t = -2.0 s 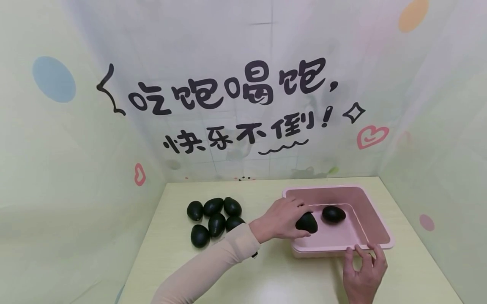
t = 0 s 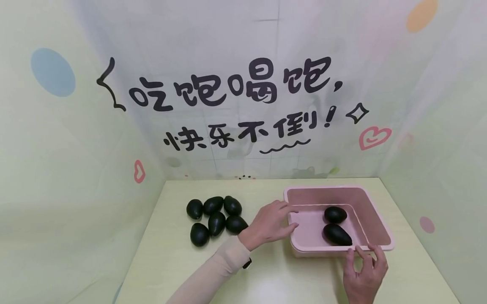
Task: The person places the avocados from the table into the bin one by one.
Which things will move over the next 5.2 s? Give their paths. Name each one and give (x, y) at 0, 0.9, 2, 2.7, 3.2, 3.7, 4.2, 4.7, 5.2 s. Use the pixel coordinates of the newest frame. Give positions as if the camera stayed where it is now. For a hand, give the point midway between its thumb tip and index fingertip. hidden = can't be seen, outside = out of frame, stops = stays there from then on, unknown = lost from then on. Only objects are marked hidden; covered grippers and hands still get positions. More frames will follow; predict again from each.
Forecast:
left hand: (291, 218) (284, 221) (264, 222) (252, 220) (244, 220) (238, 220) stops

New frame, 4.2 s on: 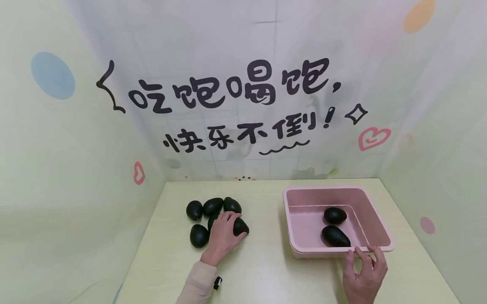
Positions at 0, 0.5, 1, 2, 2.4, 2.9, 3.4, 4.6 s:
dark green avocado: (238, 226) (239, 226) (239, 226) (241, 226) (241, 226) (242, 226) (246, 224) (255, 221)
left hand: (236, 223) (236, 223) (235, 224) (237, 224) (237, 224) (237, 224) (242, 222) (252, 220)

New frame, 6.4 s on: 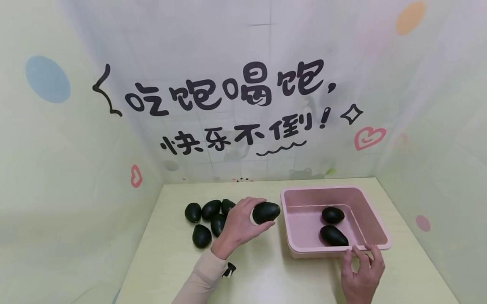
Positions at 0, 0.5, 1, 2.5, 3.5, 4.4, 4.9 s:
dark green avocado: (266, 212) (271, 214) (280, 218) (301, 217) (308, 223) (309, 233) (298, 224)
left hand: (263, 211) (268, 213) (277, 218) (297, 216) (302, 223) (305, 226) (302, 219)

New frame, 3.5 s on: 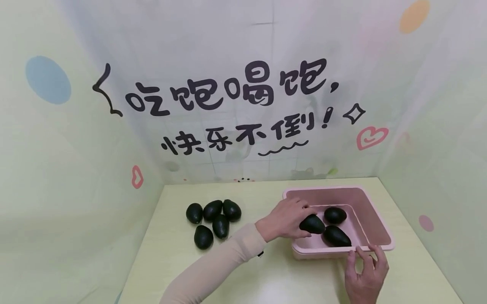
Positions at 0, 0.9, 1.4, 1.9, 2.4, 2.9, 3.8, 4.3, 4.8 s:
dark green avocado: (311, 224) (312, 234) (301, 224) (308, 216) (313, 220) stops
left hand: (305, 224) (308, 227) (305, 220) (303, 213) (300, 210) (291, 203) (280, 209) (275, 213) (262, 218)

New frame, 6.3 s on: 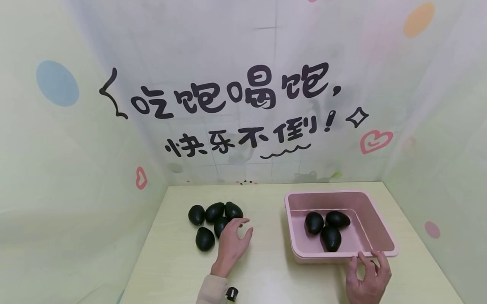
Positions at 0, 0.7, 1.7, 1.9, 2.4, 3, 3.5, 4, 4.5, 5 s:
left hand: (244, 224) (234, 224) (216, 225) (212, 225) (204, 228) (203, 232) (202, 234) (201, 233) (204, 229) (208, 228)

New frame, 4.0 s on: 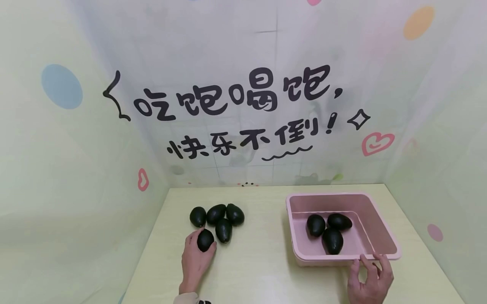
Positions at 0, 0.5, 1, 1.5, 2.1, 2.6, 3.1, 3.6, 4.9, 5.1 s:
dark green avocado: (205, 241) (208, 237) (212, 235) (216, 233) (221, 228) (224, 226) (226, 225) (232, 225) (241, 223) (243, 222)
left hand: (203, 235) (206, 231) (210, 229) (215, 228) (221, 224) (224, 222) (227, 221) (232, 221) (241, 220) (244, 219)

